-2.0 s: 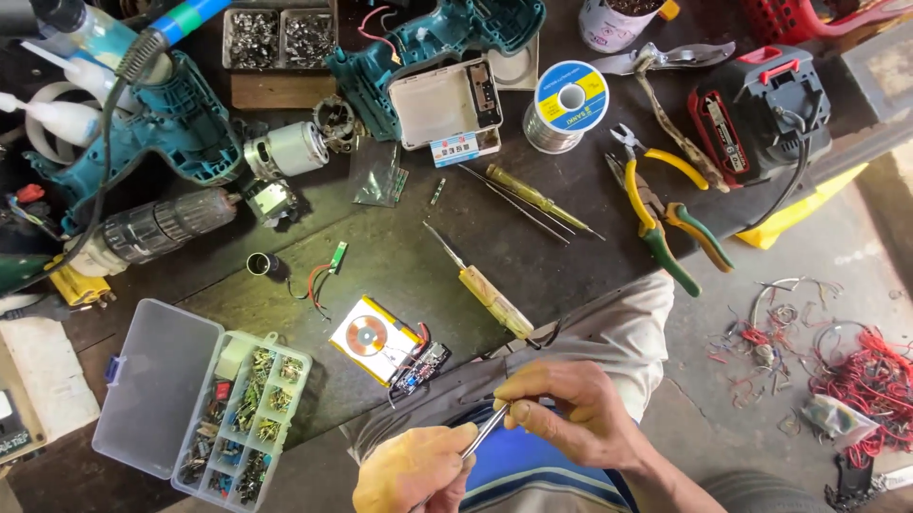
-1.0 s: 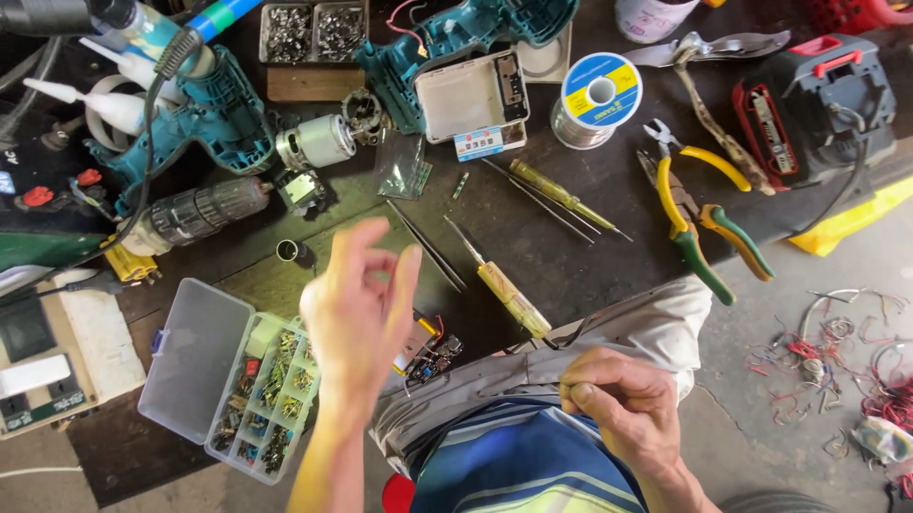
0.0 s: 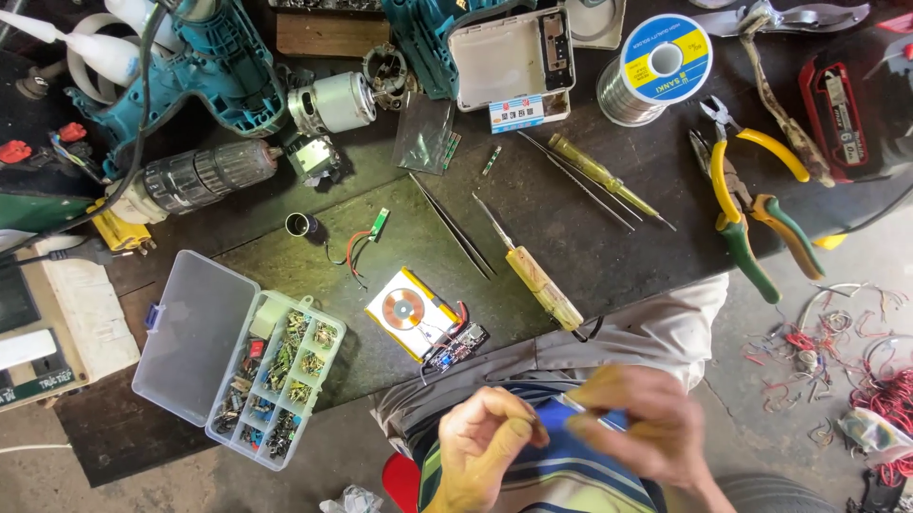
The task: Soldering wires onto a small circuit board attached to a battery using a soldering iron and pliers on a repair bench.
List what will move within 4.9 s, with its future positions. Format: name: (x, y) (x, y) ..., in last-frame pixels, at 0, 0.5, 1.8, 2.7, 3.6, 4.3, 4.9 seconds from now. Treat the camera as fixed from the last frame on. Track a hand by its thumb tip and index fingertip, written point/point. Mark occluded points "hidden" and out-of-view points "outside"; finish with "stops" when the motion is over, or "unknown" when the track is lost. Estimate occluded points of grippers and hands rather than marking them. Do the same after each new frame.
green and yellow long-nose pliers: (746, 214) (746, 214) (569, 431) (564, 440) (565, 445) (559, 447) (557, 442)
short thin wire piece: (538, 419) (541, 401) (518, 407) (509, 417) (514, 424) hidden hidden
left hand: (528, 421)/(528, 426) (522, 414)/(527, 412) (512, 414)/(511, 410) (500, 422)/(505, 423) (509, 427)/(510, 426) (498, 431)/(501, 420) (493, 434)/(495, 416)
right hand: (569, 423)/(569, 407) (708, 241)/(777, 223) (566, 452)/(554, 453) (557, 460)/(546, 459) (549, 454)/(576, 463) (545, 450)/(559, 446) (541, 448)/(561, 454)

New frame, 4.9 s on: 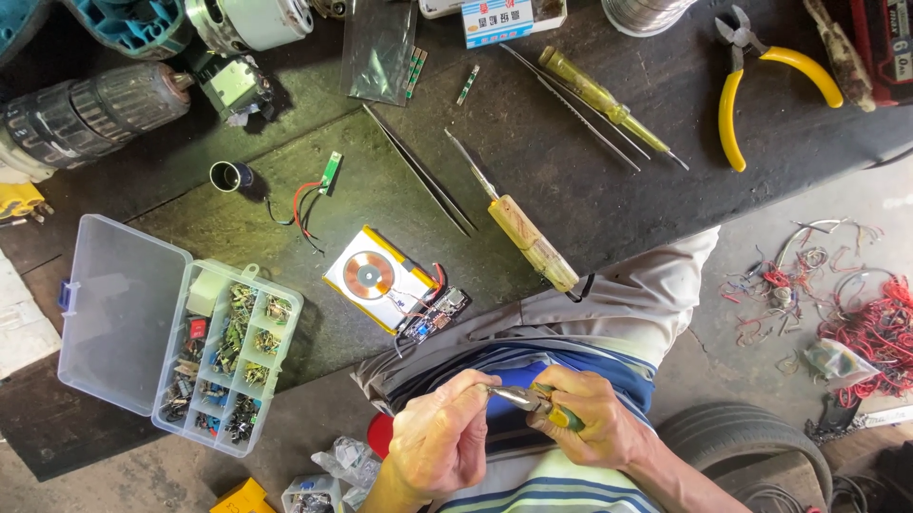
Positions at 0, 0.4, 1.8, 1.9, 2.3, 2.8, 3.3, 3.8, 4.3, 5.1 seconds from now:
green and yellow long-nose pliers: (549, 408) (554, 408) (551, 400) (553, 399) (549, 396) (544, 400) (543, 398) (543, 395) (541, 390) (546, 386)
left hand: (481, 412)/(483, 392) (496, 408)/(495, 400) (493, 409)/(501, 402) (497, 408)/(501, 400) (505, 407)/(510, 396) (491, 405)/(497, 398) (484, 399)/(494, 401) (483, 397)/(496, 400) (482, 394)/(488, 391) (483, 394)/(487, 385)
right hand: (533, 415)/(554, 418) (542, 420)/(549, 419) (535, 404)/(536, 395) (536, 397)/(537, 392) (534, 405)/(524, 387) (522, 413)/(505, 392) (529, 416)/(512, 400) (528, 412)/(518, 404) (519, 401)/(522, 403) (523, 386)/(540, 385)

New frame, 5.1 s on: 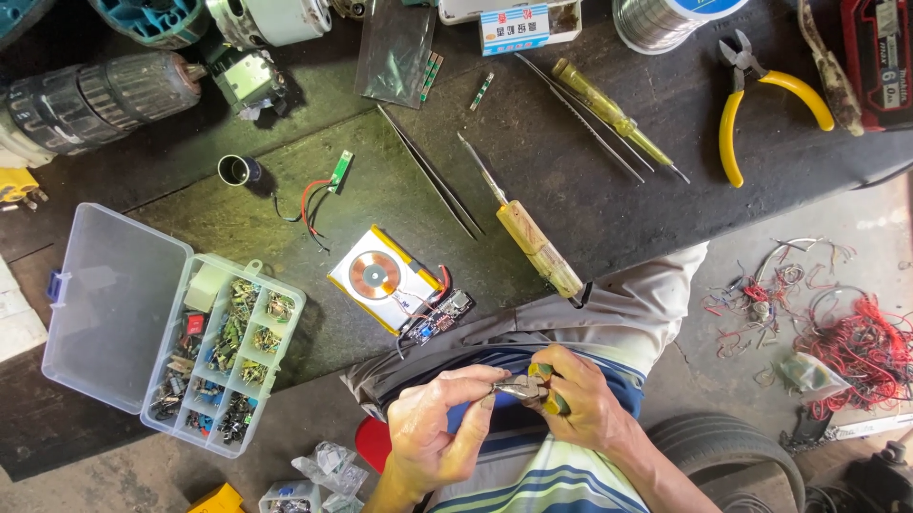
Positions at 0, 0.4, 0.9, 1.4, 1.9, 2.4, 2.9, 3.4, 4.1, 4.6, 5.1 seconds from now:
green and yellow long-nose pliers: (544, 392) (545, 392) (542, 398) (541, 400) (539, 396) (540, 396) (541, 397) (546, 390) (559, 378) (750, 230) (769, 161)
short thin wire piece: hidden (495, 393) (475, 395) (477, 386) (473, 382) (473, 378) (473, 379) (475, 370) (481, 362) (447, 311) hidden
left hand: (487, 397)/(491, 388) (488, 403)/(485, 402) (473, 405)/(464, 399) (462, 395)/(465, 397) (466, 395)/(460, 397) (476, 391)/(464, 388) (478, 393)/(465, 392) (476, 385)/(469, 386) (481, 375)/(471, 378) (434, 318)/(437, 323) (448, 315)/(440, 320)
right hand: (521, 391)/(538, 390) (525, 394)/(548, 392) (527, 398)/(542, 401) (527, 404)/(559, 414) (529, 404)/(557, 413) (527, 405)/(550, 414) (527, 406)/(556, 416) (531, 403)/(553, 407) (544, 395)/(568, 392) (720, 231)/(746, 257) (751, 203)/(766, 205)

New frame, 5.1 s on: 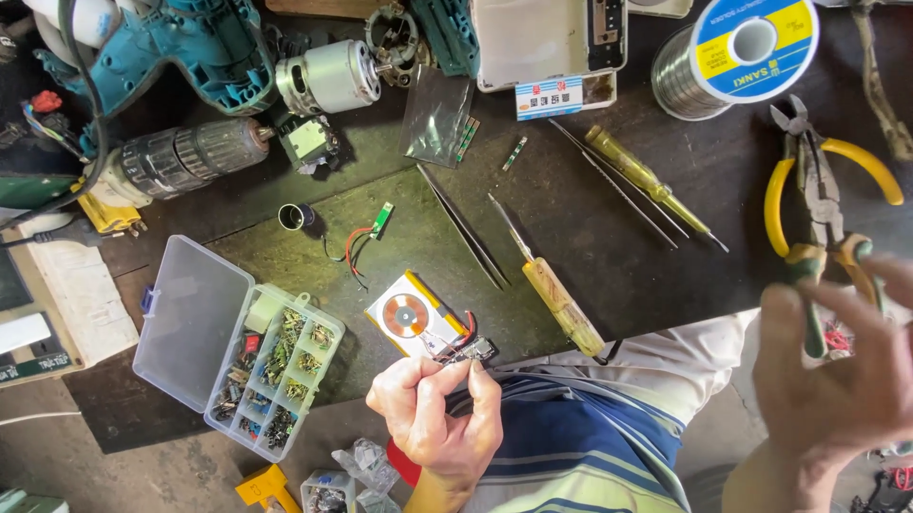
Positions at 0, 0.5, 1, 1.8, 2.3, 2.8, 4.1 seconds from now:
yellow-handled soldering iron: (549, 288) (546, 297) (670, 332) (656, 353) (570, 331) (560, 329) (550, 328)
battery with copper coil and attached circuit board: (422, 325) (421, 322) (434, 296) stops
left hand: (470, 364)/(462, 369) (449, 381)/(441, 374) (414, 368)/(410, 367) (415, 357)/(416, 357) (415, 351)/(414, 354) stops
right hand: (798, 284)/(816, 287) (551, 362)/(532, 319) (642, 369)/(632, 371) (745, 339)/(673, 340) (600, 328)/(575, 311) (578, 325)/(567, 306) (565, 324)/(551, 306)

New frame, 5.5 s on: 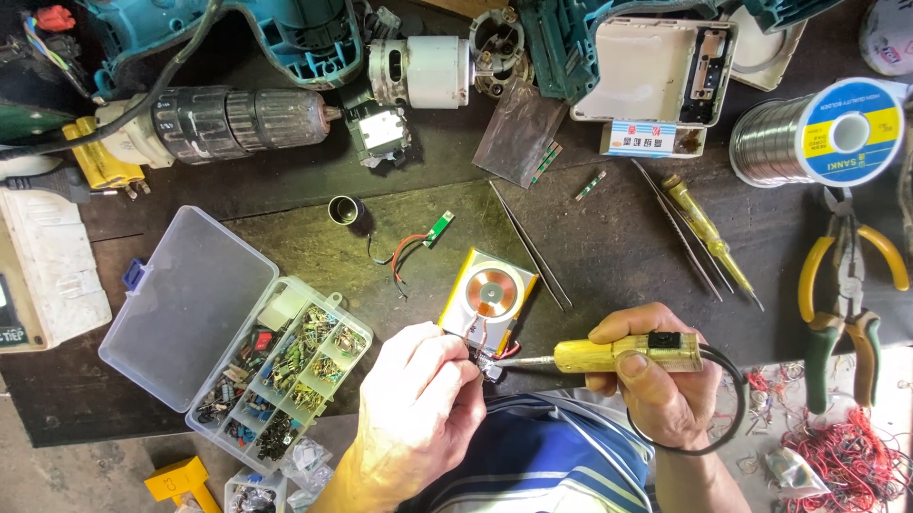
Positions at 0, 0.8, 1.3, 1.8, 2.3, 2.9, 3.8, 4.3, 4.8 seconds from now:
yellow-handled soldering iron: (593, 356) (593, 355) (594, 356) (593, 355) (594, 354) (593, 353) (620, 354) (623, 355) (631, 350)
right hand: (627, 354)/(599, 334) (629, 355)/(601, 334) (629, 355)/(601, 335) (627, 349)/(598, 333) (629, 352)/(599, 333) (628, 351)/(598, 334) (673, 353)/(631, 333) (677, 357)/(639, 333) (694, 354)/(651, 328)

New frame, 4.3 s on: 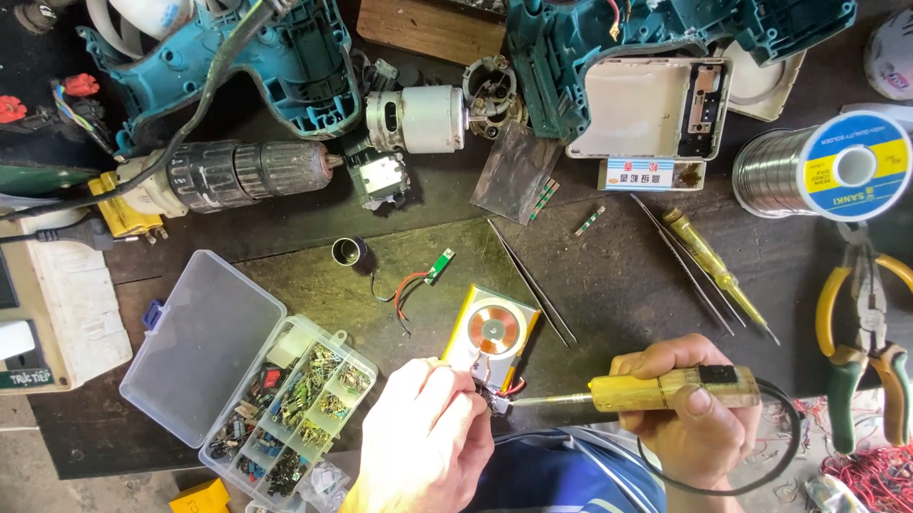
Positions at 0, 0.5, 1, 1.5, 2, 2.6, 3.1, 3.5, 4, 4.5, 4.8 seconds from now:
yellow-handled soldering iron: (631, 392) (637, 389) (661, 390) (674, 406) (620, 430) (576, 436) (591, 443) (610, 442) (633, 450) (637, 448) (609, 447)
battery with copper coil and attached circuit board: (488, 346) (488, 346) (488, 346) (488, 346) (488, 346) (490, 361) (491, 379) (499, 384) (491, 399) (478, 420) (473, 435)
left hand: (477, 390)/(473, 409) (471, 396)/(468, 413) (477, 421)/(473, 413) (462, 430)/(440, 395) (466, 434)/(447, 406) (470, 447)/(461, 421) (488, 451)/(476, 434) (481, 459)/(488, 436) (464, 436)/(527, 400) (477, 437)/(473, 385) (492, 446)/(474, 385)
right hand: (685, 397)/(647, 369) (702, 396)/(658, 365) (740, 415)/(687, 378) (716, 472)/(724, 430) (560, 446)/(607, 465) (516, 437)/(560, 471) (533, 448)/(576, 479) (545, 451)/(601, 482) (578, 459)/(632, 488) (582, 464)/(634, 485) (558, 460)/(603, 482)

